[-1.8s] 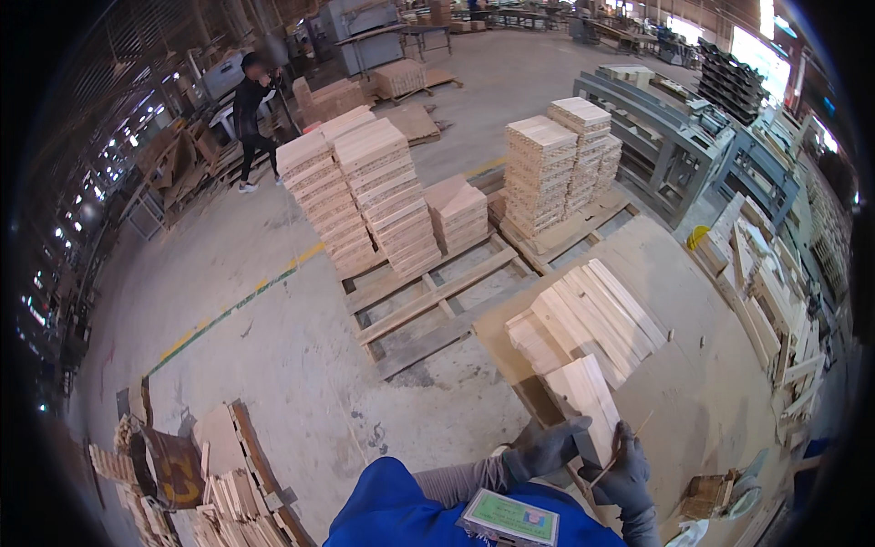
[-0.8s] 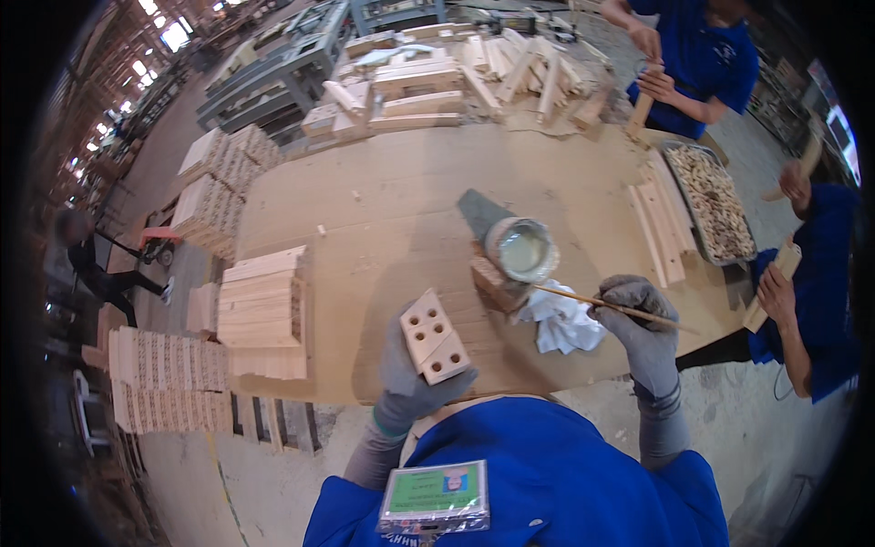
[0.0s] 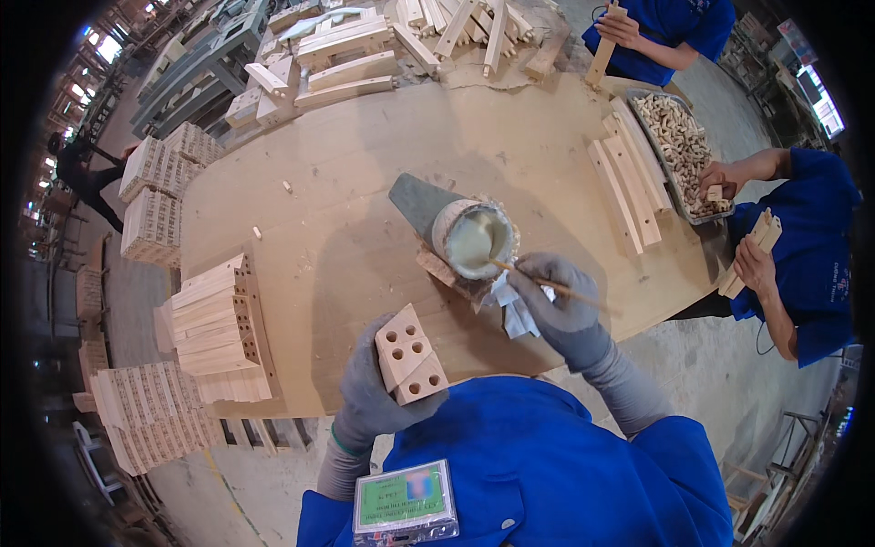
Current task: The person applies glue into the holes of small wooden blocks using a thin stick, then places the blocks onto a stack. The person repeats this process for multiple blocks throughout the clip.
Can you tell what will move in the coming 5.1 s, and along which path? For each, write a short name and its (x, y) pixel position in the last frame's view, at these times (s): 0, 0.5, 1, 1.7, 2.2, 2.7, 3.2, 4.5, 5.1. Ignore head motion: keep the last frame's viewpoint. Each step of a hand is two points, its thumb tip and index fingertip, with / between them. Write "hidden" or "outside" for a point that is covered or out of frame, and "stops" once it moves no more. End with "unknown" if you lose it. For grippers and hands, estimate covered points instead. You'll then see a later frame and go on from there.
pair of drilled wooden blocks: (409, 357) (415, 355) (435, 357) (451, 366) (451, 366) (455, 366) (456, 364) (410, 348) (430, 341)
thin wooden glue stick: (554, 287) (552, 326) (540, 308) (550, 261) (565, 257) (542, 263) (561, 260) (540, 279) (548, 241)
left hand: (444, 388)/(396, 320) (447, 391)/(401, 318) (462, 396)/(421, 319) (476, 408)/(441, 325) (475, 408)/(440, 325) (479, 409)/(445, 326) (479, 405)/(445, 324) (443, 388)/(399, 316) (458, 381)/(414, 308)
right hand: (518, 286)/(523, 277) (522, 313)/(528, 306) (526, 311)/(536, 296) (494, 313)/(500, 300) (512, 293)/(514, 280) (490, 310)/(494, 293) (512, 295)/(508, 279) (515, 285)/(519, 273) (529, 244)/(528, 238)

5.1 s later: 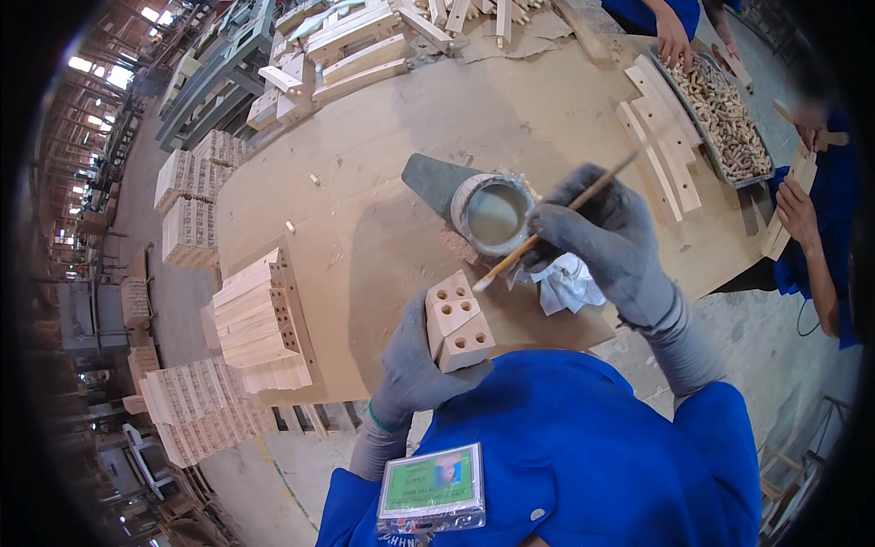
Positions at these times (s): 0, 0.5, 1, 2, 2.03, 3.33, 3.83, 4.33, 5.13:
pair of drilled wooden blocks: (457, 323) (463, 328) (458, 328) (462, 325) (462, 325) (400, 341) (351, 361) (362, 337) (386, 325)
thin wooden glue stick: (565, 213) (541, 200) (562, 213) (545, 231) (543, 226) (587, 233) (623, 215) (586, 278) (564, 284)
left hand: (486, 362)/(440, 289) (492, 369)/(448, 289) (488, 369)/(442, 292) (492, 368)/(448, 292) (493, 368)/(449, 292) (450, 351)/(397, 297) (421, 357)/(310, 309) (425, 347)/(335, 304) (436, 339)/(370, 298)
right hand: (542, 218)/(543, 211) (493, 264)/(502, 255) (510, 264)/(515, 247) (507, 265)/(507, 253) (502, 271)/(501, 255) (521, 210)/(476, 168) (583, 216)/(560, 195) (557, 277)/(560, 263) (534, 275)/(537, 259)

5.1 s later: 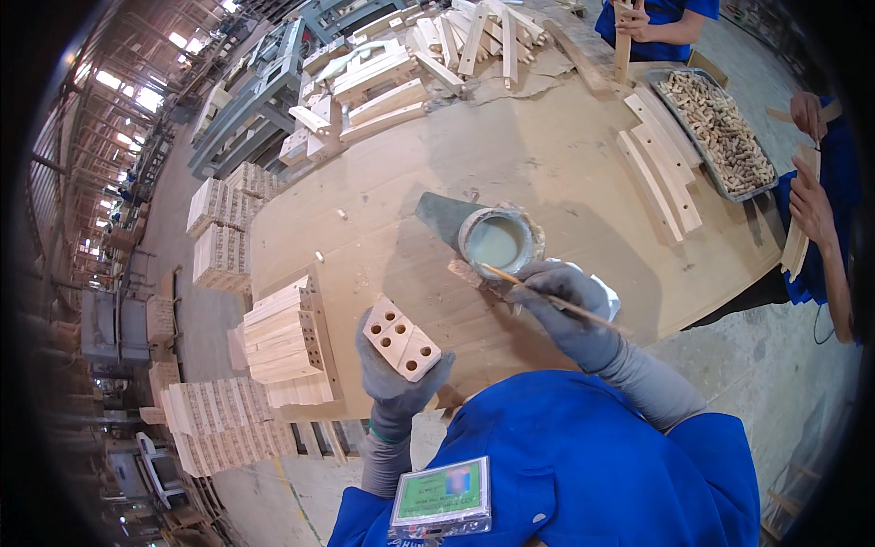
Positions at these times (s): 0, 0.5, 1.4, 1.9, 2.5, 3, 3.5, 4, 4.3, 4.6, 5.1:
pair of drilled wooden blocks: (401, 341) (404, 337) (415, 329) (426, 322) (448, 316) (440, 321) (406, 307) (433, 235) (380, 267) (365, 296) (381, 309)
thin wooden glue stick: (554, 299) (551, 300) (572, 245) (553, 251) (516, 262) (537, 285) (494, 292) (463, 297) (448, 299) (568, 247) (597, 235)
left hand: (445, 355)/(387, 315) (449, 356)/(389, 313) (455, 349)/(397, 305) (461, 343)/(409, 297) (482, 344)/(424, 289) (474, 347)/(414, 292) (456, 359)/(480, 334) (357, 242)/(340, 192) (426, 277)/(410, 240) (421, 318)/(358, 275) (423, 343)/(374, 295)
right hand: (526, 292)/(528, 279) (519, 300)/(525, 284) (544, 260)/(542, 248) (570, 240)/(568, 242) (476, 321)/(475, 305) (484, 343)/(476, 326) (436, 251)/(413, 246) (438, 261)/(420, 178) (429, 339)/(412, 274) (544, 246)/(528, 214) (579, 240)/(581, 229)

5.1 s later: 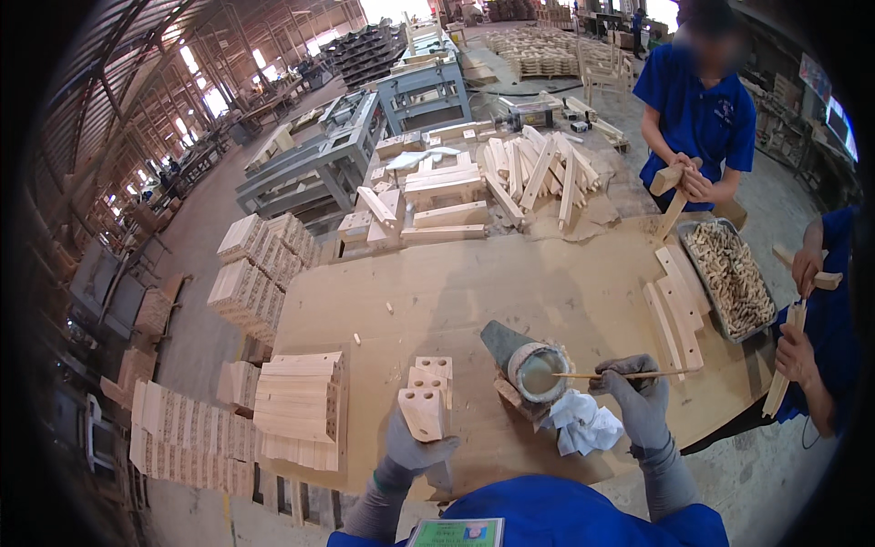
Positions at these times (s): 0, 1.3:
pair of drilled wooden blocks: (428, 406) (429, 436)
thin wooden glue stick: (622, 375) (641, 381)
left hand: (459, 441)/(425, 393) (460, 473)/(432, 420)

